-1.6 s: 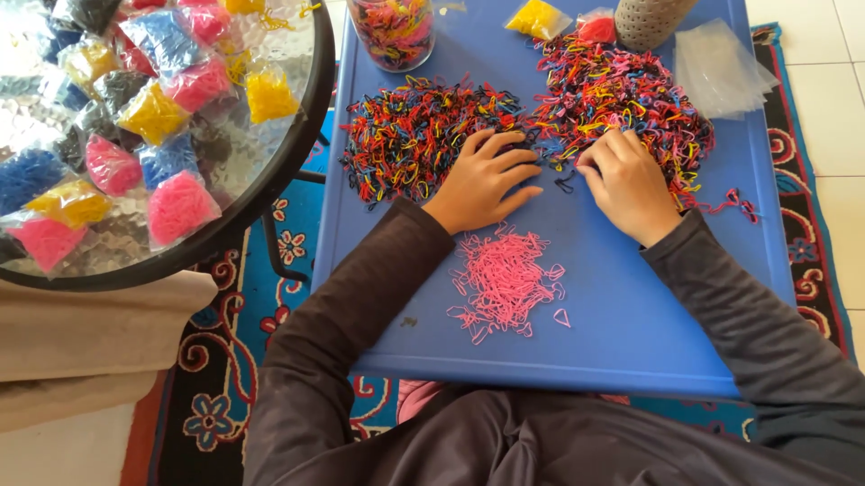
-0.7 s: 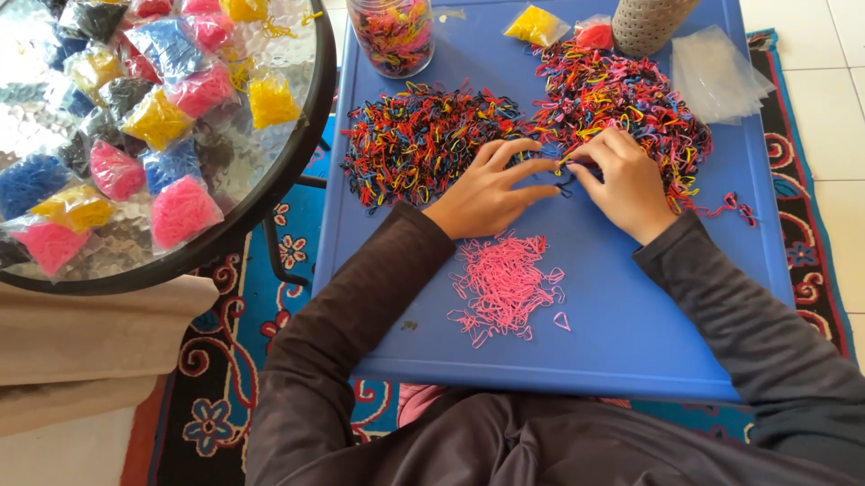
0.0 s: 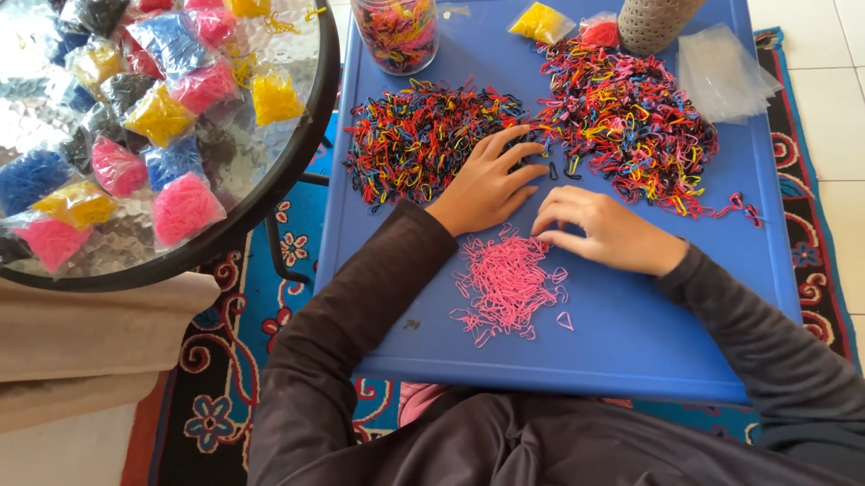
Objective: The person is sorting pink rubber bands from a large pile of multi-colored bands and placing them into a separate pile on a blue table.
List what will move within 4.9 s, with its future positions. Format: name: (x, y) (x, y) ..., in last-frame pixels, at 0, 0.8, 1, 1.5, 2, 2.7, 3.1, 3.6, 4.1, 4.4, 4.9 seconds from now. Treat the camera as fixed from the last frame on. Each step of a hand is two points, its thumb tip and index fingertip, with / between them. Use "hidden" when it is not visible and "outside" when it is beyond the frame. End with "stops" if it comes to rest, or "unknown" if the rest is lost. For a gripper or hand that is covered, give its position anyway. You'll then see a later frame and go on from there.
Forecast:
pink rubber band: hidden hidden hidden hidden hidden hidden hidden (543, 127) (527, 150) (533, 134) (520, 206)
left hand: (537, 186)/(546, 170) (548, 215)/(557, 187) (545, 243)/(560, 202) (551, 220)/(548, 190) (538, 184)/(542, 175) (547, 197)/(556, 174) (528, 173)/(532, 160) (529, 173)/(540, 126) (533, 154)/(515, 156) (528, 142)/(506, 161) (521, 152)/(529, 134)
right hand: (540, 235)/(540, 232) (553, 240)/(554, 240) (551, 245)/(552, 247) (577, 143)/(567, 134) (571, 168)/(555, 145) (590, 152)/(577, 129) (584, 119)/(570, 110) (554, 134)/(549, 130) (536, 152)/(528, 151) (553, 145)/(538, 132) (530, 209)/(531, 207)

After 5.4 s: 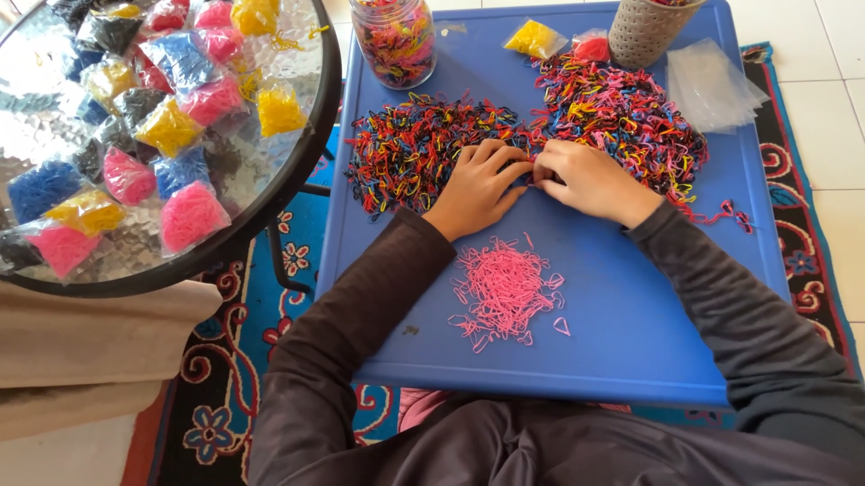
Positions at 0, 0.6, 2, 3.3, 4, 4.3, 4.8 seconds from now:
left hand: (525, 183)/(530, 168) (540, 195)/(536, 176) (521, 175)/(519, 168) (522, 161)/(513, 166) (529, 183)/(527, 177) (527, 181)/(528, 172) (528, 186)/(532, 167)
right hand: (539, 186)/(545, 180) (540, 184)/(541, 181) (543, 155)/(541, 146) (525, 172)/(525, 155) (547, 146)/(547, 137) (546, 156)/(540, 143) (550, 146)/(541, 141)

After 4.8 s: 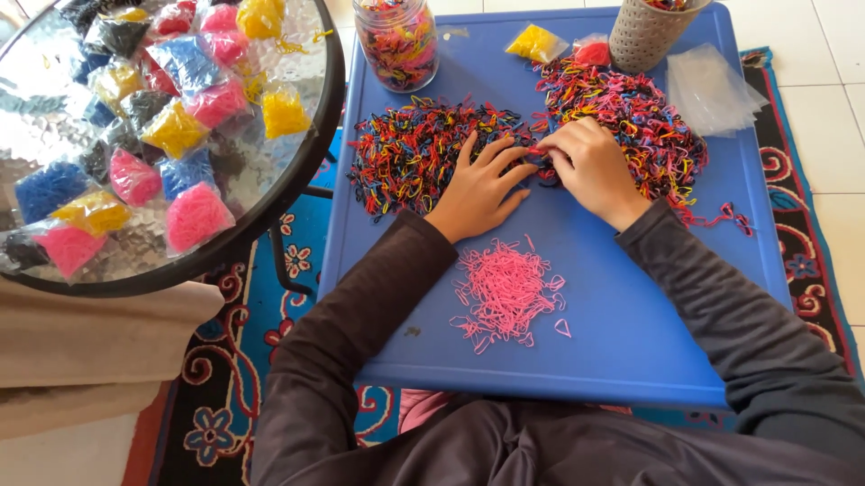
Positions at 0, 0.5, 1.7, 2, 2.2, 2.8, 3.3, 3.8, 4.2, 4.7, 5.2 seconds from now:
pink rubber band: hidden hidden hidden hidden hidden (537, 146) (543, 150) (517, 167) (532, 213) (521, 237) (521, 237)
left hand: (528, 188)/(533, 169) (525, 184)/(534, 161) (533, 191)/(529, 162) (532, 189)/(529, 162) (531, 188)/(528, 161) (528, 187)/(527, 161) (526, 179)/(527, 150) (524, 164)/(515, 167) (541, 207)/(528, 206) (522, 182)/(521, 167) (524, 195)/(550, 169)
right hand: (550, 149)/(542, 144) (548, 148)/(542, 143) (552, 148)/(538, 141) (551, 150)/(539, 144) (558, 138)/(541, 130) (548, 145)/(546, 134) (544, 143)/(547, 131) (527, 169)/(525, 160) (562, 132)/(558, 121) (534, 177)/(533, 173) (552, 209)/(547, 201)

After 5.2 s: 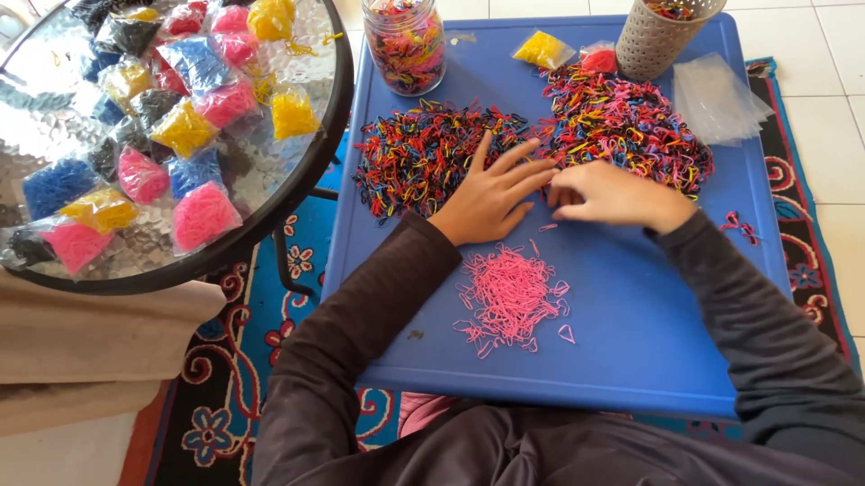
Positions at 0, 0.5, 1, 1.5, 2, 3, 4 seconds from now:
pink rubber band: hidden hidden hidden (558, 162) (540, 212) (525, 233) (525, 233)
left hand: (530, 200)/(557, 174) (521, 181)/(525, 172) (539, 211)/(555, 199) (523, 183)/(529, 171) (525, 184)/(537, 170) (495, 167)/(502, 157) (548, 203)/(540, 170)
right hand: (558, 215)/(553, 207) (552, 189)/(550, 185) (561, 167)/(560, 160) (566, 160)/(560, 150) (543, 212)/(539, 205) (512, 151)/(514, 112) (568, 153)/(569, 133)

